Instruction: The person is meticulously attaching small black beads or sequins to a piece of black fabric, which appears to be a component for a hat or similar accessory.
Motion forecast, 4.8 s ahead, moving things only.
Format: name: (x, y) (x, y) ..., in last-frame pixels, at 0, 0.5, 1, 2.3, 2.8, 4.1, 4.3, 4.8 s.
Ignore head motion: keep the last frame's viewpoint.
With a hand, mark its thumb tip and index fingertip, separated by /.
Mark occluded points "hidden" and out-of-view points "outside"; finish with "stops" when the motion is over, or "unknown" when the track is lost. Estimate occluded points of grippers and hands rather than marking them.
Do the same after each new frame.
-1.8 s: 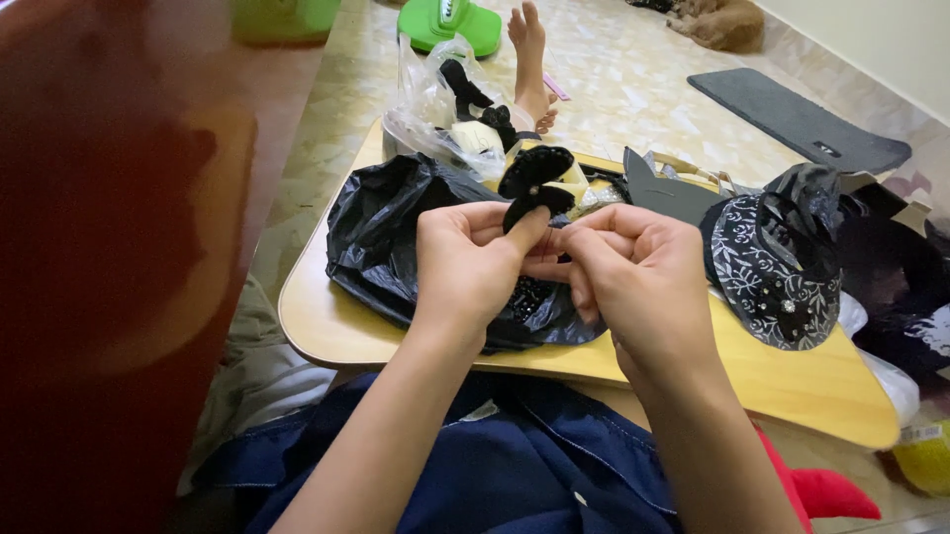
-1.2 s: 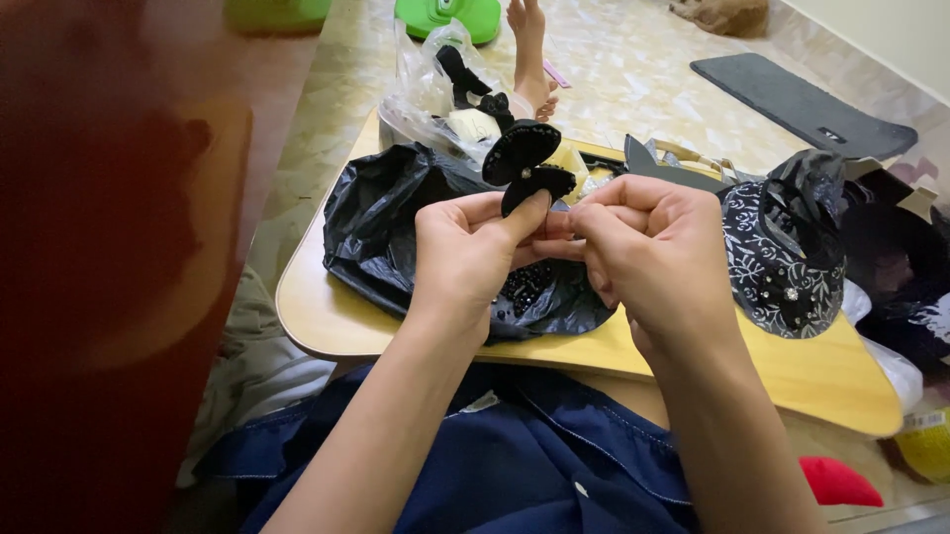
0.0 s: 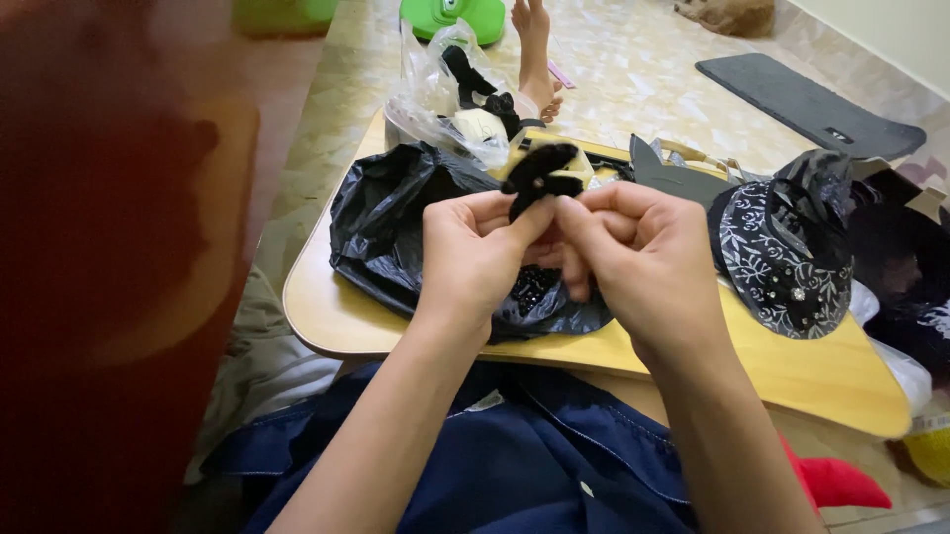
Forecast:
black beaded fabric bow: (539, 182) (546, 185) (545, 191) (546, 203) (563, 224) (522, 220) (527, 221) (531, 223)
thin sewing needle: hidden hidden hidden (625, 185) (583, 227) (599, 225) (593, 231) (588, 235)
left hand: (549, 207)/(551, 209) (558, 212)/(561, 214) (564, 222)/(581, 223) (548, 229)/(554, 247) (580, 239)/(576, 257) (556, 230)/(545, 237) (561, 228)/(549, 234) (565, 228)/(555, 235)
right hand: (567, 209)/(559, 223) (566, 221)/(583, 226) (604, 220)/(584, 218) (625, 190)/(620, 200) (585, 236)/(590, 233) (611, 225)/(603, 228) (606, 231)/(600, 233) (597, 233)/(593, 238)

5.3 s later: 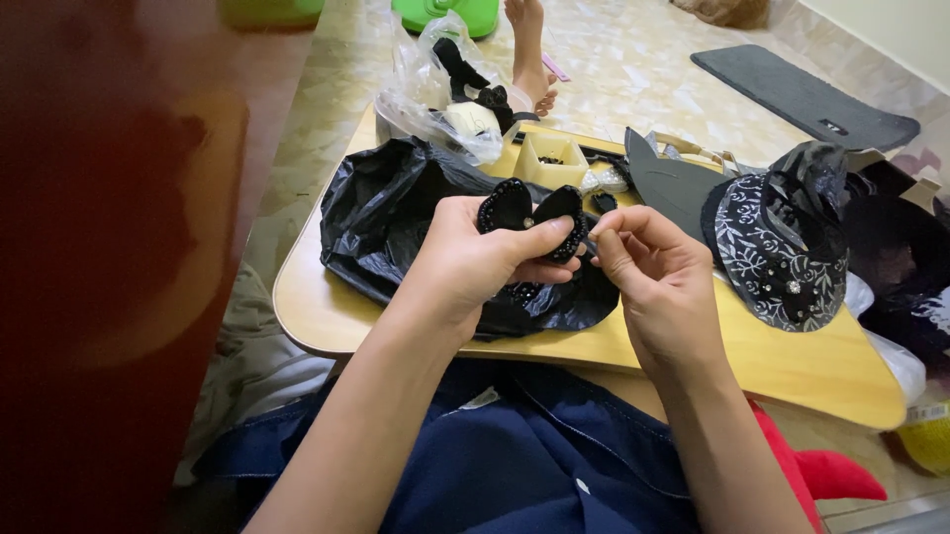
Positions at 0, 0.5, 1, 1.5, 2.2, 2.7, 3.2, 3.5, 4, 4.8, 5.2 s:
black beaded fabric bow: (530, 218) (531, 219) (532, 219) (534, 218) (525, 231) (462, 214) (482, 206) (488, 205) (494, 204) (502, 200) (502, 202)
thin sewing needle: (586, 236) (586, 238) (587, 238) (572, 236) (548, 233) (546, 229) (544, 224) (536, 225) (541, 222) stops
left hand: (566, 223)/(559, 228) (572, 222)/(561, 229) (573, 224)/(564, 230) (570, 225)/(560, 229) (553, 233)/(552, 242) (477, 226)/(472, 238) (505, 219)/(497, 231) (512, 217)/(501, 228) (518, 217)/(509, 227) (527, 192)/(526, 214) (534, 200)/(523, 226)
right hand: (593, 226)/(592, 229) (595, 231)/(591, 229) (595, 231)/(591, 229) (591, 229)/(583, 226) (546, 223)/(551, 226) (744, 158)/(731, 165) (558, 242)/(553, 244) (554, 243)/(547, 249) (554, 241)/(548, 245) (557, 228)/(545, 238) (557, 228)/(549, 238)

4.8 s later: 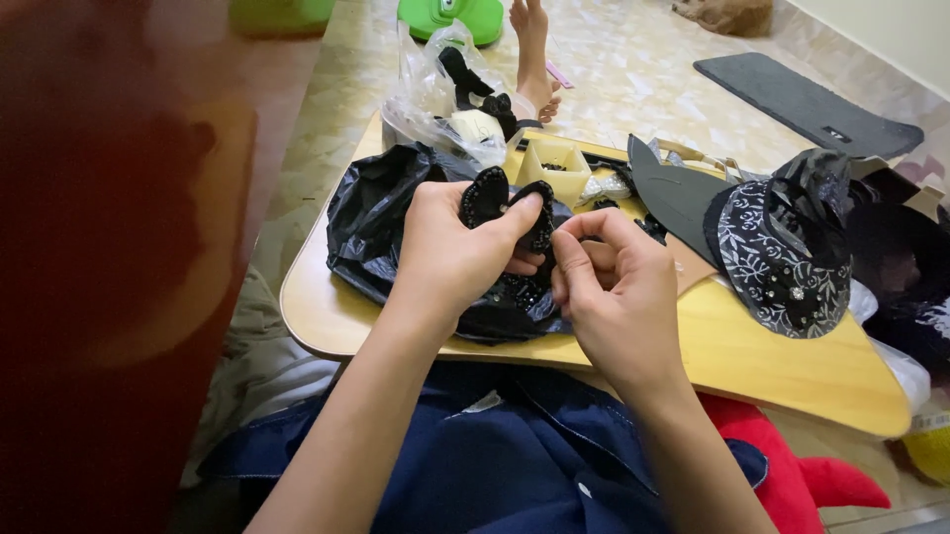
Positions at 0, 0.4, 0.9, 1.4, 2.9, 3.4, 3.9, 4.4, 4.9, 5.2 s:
black beaded fabric bow: (505, 205) (505, 207) (518, 232) (532, 288) (549, 184) (526, 229) (517, 263) (498, 240) (499, 232) (509, 236)
thin sewing needle: (551, 231) (547, 226) (547, 221) hidden hidden (598, 194) (591, 198) (585, 201) hidden hidden
left hand: (529, 197)/(529, 218) (536, 205)/(526, 230) (540, 238)/(532, 255) (545, 301)/(527, 311) (558, 212)/(557, 237) (526, 256)/(525, 267) (513, 286)/(512, 296) (501, 264)/(494, 275) (496, 250)/(493, 257) (502, 255)/(503, 260)
right hand: (559, 232)/(547, 242) (559, 232)/(551, 243) (552, 223)/(553, 214) (671, 108)/(661, 119) (578, 197)/(579, 208) (641, 189)/(609, 192) (666, 190)/(647, 189) (615, 193)/(595, 199) (510, 257)/(526, 243) (519, 257)/(521, 257)

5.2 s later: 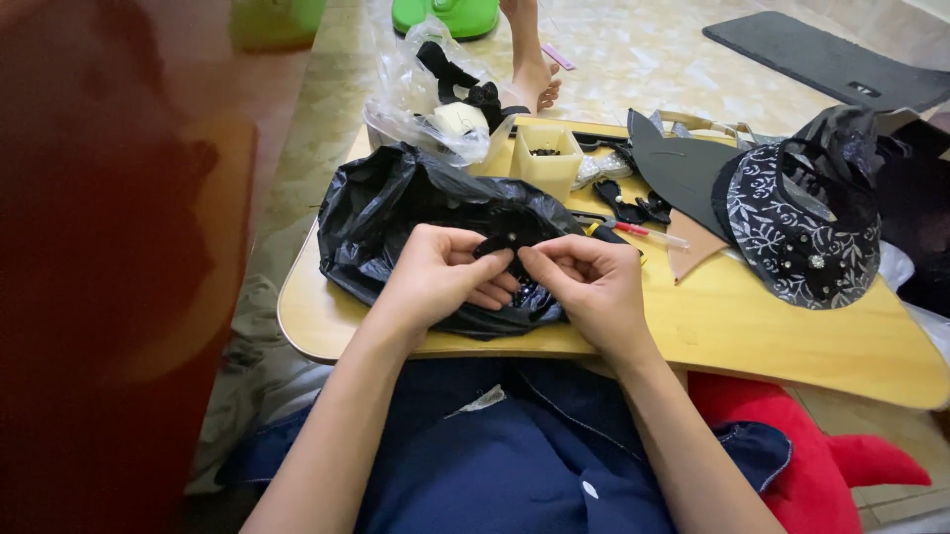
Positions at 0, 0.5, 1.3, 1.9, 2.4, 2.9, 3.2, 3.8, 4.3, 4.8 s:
black beaded fabric bow: (512, 237) (531, 236) (537, 239) (535, 240) (538, 237) (493, 224) (489, 229) (484, 230) (483, 228) (491, 238)
thin sewing needle: hidden hidden hidden hidden hidden (567, 228) (560, 228) (584, 216) stops
left hand: (506, 258)/(509, 262) (509, 256)/(508, 255) (516, 261)/(517, 264) (514, 263)/(515, 266) (531, 263)/(525, 266) (488, 245)/(482, 250) (499, 251)/(492, 253) (471, 247)/(466, 250) (474, 247)/(465, 252) (471, 237)/(468, 254)
right hand: (524, 259)/(526, 258) (528, 251)/(526, 252) (543, 249)/(539, 268) (533, 256)/(533, 262) (544, 248)/(542, 244) (593, 222)/(578, 227) (580, 225)/(565, 230) (601, 221)/(585, 223) (589, 225)/(574, 230) (589, 227)/(573, 231)

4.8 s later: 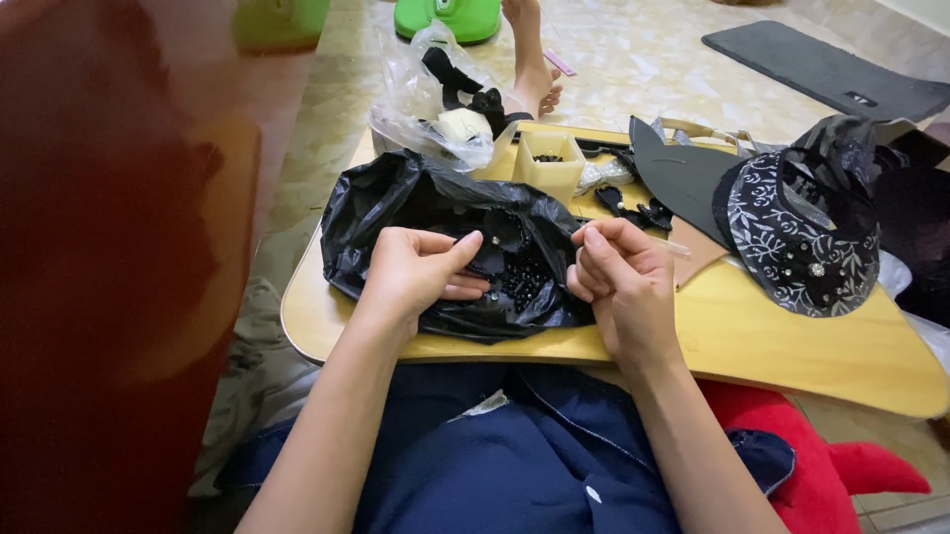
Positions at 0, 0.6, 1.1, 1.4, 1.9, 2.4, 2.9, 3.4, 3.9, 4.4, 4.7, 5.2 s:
black beaded fabric bow: (494, 240) (481, 225) (479, 221) (484, 221) (489, 221) (492, 224) (485, 221) (512, 235) (545, 228) (554, 232) (557, 242) (556, 247)
left hand: (474, 239)/(471, 256) (452, 221)/(456, 236) (452, 218)/(456, 230) (457, 218)/(461, 230) (461, 221)/(465, 230) (465, 222)/(468, 234) (456, 219)/(460, 229) (487, 225)/(488, 238) (518, 223)/(521, 235) (526, 230)/(528, 241) (497, 190)/(525, 245) (507, 230)/(520, 261)
right hand: (592, 230)/(575, 233) (588, 229)/(573, 233) (587, 229)/(572, 233) (587, 230)/(572, 234) (585, 230)/(570, 234) (582, 233)/(566, 235) (582, 234)/(567, 237) (579, 233)/(571, 231) (558, 245)/(560, 256) (561, 239)/(574, 244) (566, 239)/(577, 256) (568, 241)/(585, 268)

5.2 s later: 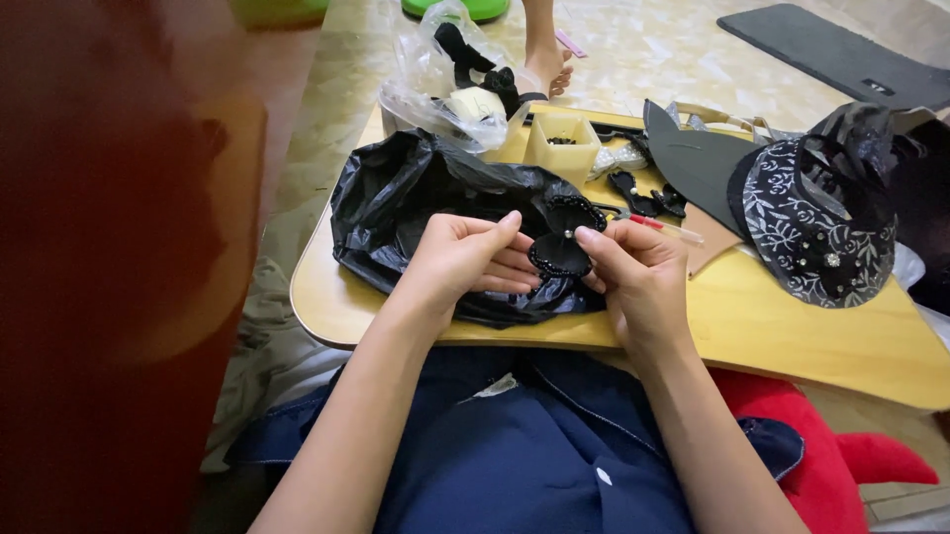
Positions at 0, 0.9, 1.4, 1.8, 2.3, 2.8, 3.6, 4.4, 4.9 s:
black beaded fabric bow: (567, 234) (569, 237) (569, 238) (570, 238) (552, 258) (457, 255) (431, 317) stops
thin sewing needle: hidden hidden hidden hidden hidden (574, 230) (514, 284) stops
left hand: (517, 216)/(530, 247) (520, 235)/(526, 253) (526, 267)/(525, 261) (527, 270)/(528, 265) (547, 240)/(534, 227) (462, 263)/(459, 251) (446, 311)/(453, 296) stops
right hand: (579, 228)/(596, 256) (583, 233)/(594, 255) (580, 234)/(594, 256) (582, 233)/(599, 256) (562, 257)/(582, 275) (586, 223)/(570, 226) (532, 300)/(524, 290) stops

